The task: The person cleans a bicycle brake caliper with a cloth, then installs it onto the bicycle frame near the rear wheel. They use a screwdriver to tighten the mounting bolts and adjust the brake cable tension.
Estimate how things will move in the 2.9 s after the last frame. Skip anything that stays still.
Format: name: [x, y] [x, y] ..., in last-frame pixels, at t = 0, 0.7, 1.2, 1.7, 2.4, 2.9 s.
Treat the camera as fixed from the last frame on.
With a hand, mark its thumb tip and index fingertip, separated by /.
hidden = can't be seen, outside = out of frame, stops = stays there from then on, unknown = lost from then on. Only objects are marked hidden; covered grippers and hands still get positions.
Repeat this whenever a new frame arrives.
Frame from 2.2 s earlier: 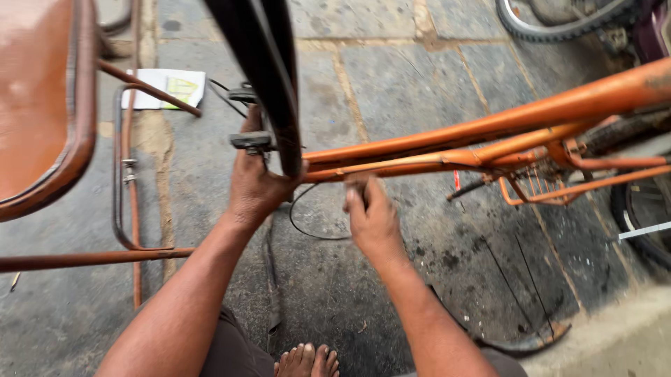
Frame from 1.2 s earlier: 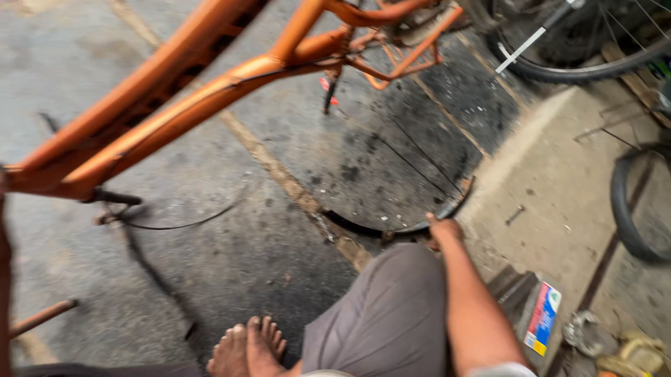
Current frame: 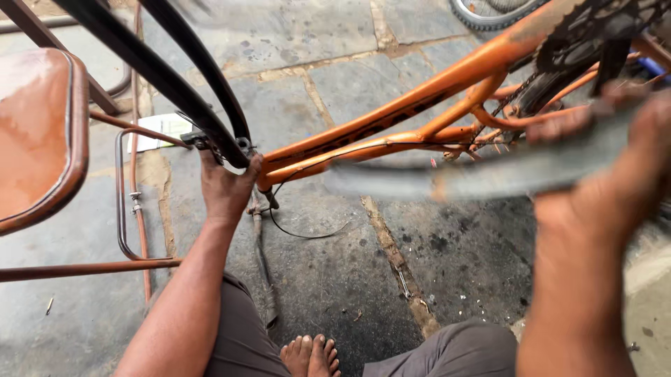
curved metal bicycle mudguard with wire stays: [535, 168] [357, 89] [310, 102] [294, 105] [266, 103] [242, 88]
left hand: [264, 159]/[221, 134] [262, 183]/[205, 116] [243, 168]/[231, 142] [230, 153]/[224, 102] [201, 132]/[224, 110] [253, 194]/[255, 175]
right hand: [655, 129]/[607, 120] [417, 17]/[397, 24] [360, 37]/[343, 46] [340, 52]/[324, 59] [324, 138]/[328, 135] [330, 293]/[331, 297]

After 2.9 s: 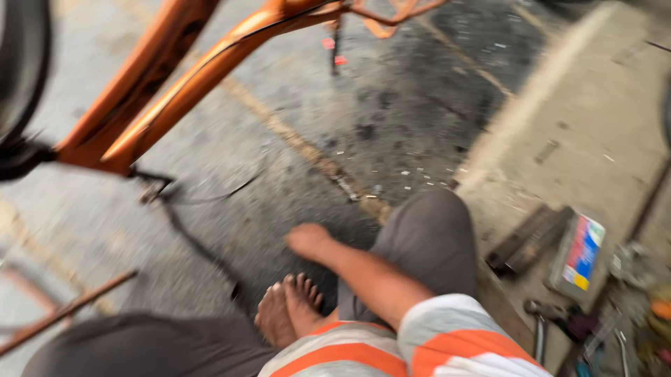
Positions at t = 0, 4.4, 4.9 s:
right hand: [295, 244]/[299, 247] outside outside

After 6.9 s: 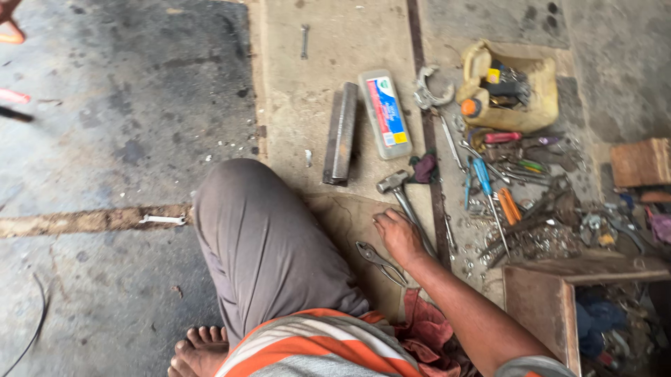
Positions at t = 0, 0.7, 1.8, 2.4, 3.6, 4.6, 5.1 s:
left hand: [173, 342]/[190, 331] outside outside outside outside outside outside
right hand: [376, 224]/[376, 219] [349, 180]/[349, 171] outside outside outside outside outside

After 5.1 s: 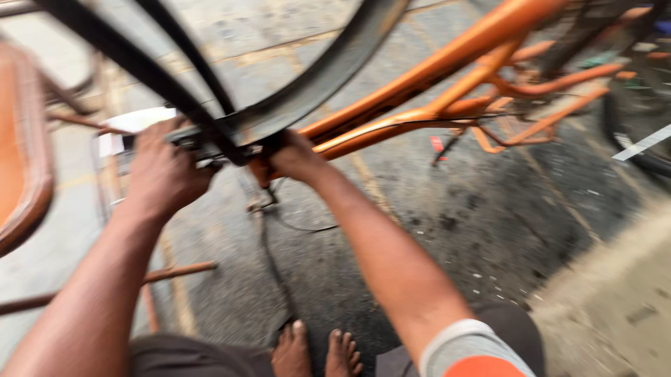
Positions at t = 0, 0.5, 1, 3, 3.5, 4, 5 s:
curved metal bicycle mudguard with wire stays: [325, 79] [310, 85] [297, 103] hidden hidden [304, 135] [267, 136]
metal Allen key with key ring: hidden hidden hidden outside outside [345, 233] [264, 190]
left hand: [210, 163]/[198, 138] [224, 168]/[179, 120] [171, 125]/[165, 111] unknown
right hand: [260, 156]/[259, 165] [260, 144]/[262, 145] [253, 149]/[254, 146] outside outside [364, 272]/[362, 233] [252, 194]/[257, 192]

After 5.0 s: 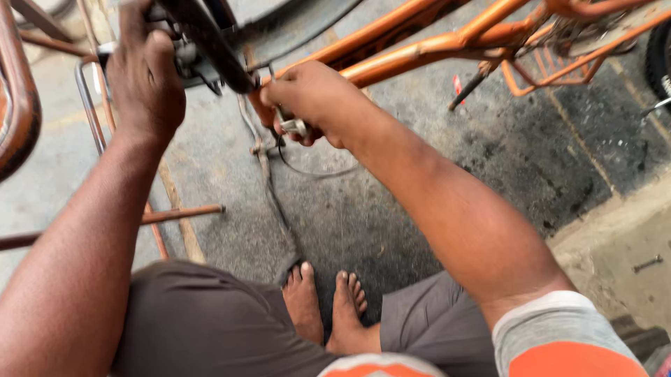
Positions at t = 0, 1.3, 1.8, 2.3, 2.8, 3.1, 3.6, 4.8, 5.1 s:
curved metal bicycle mudguard with wire stays: [299, 23] outside stops
metal Allen key with key ring: [285, 119] [289, 100] [297, 90] [290, 92] [291, 97] [311, 92] [292, 109] [304, 114] [344, 102]
left hand: [159, 46]/[163, 23] [163, 46]/[172, 34] [158, 45]/[170, 19] [161, 44]/[173, 21] [170, 45]/[179, 28] [171, 48]/[179, 29] [177, 57]/[184, 40] [198, 52]/[198, 48] [198, 52]/[195, 25]
right hand: [274, 119]/[278, 120] [284, 113]/[296, 115] [306, 112]/[309, 102] [302, 117]/[302, 93] [289, 110]/[294, 112] [313, 108]/[319, 90] [295, 104]/[299, 118] [302, 121]/[305, 114] [333, 123]/[340, 121]

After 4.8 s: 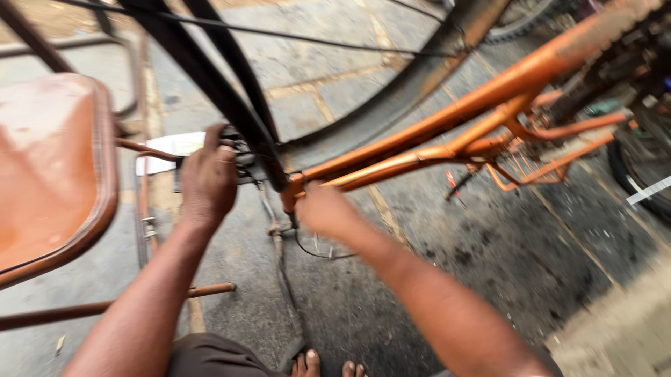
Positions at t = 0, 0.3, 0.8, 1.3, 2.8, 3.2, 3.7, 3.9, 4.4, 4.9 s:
metal Allen key with key ring: [306, 191] [340, 180] [310, 188] [319, 194] [322, 188] [313, 187] [313, 211] [332, 183] [310, 188] [307, 194]
left hand: [227, 147]/[226, 142] [227, 146]/[226, 126] [225, 142]/[226, 128] [227, 143]/[229, 127] [225, 145]/[233, 134] [227, 144]/[234, 135] [230, 143]/[236, 132] [228, 143]/[235, 135] [224, 145]/[233, 133] [224, 146]/[229, 135]
right hand: [305, 197]/[307, 190] [331, 198]/[336, 196] [313, 202]/[318, 191] [318, 195]/[320, 206] [322, 207]/[325, 199] [319, 204]/[323, 189] [304, 198]/[303, 209] [328, 194]/[328, 202] [314, 203]/[318, 187] [305, 208]/[310, 206]

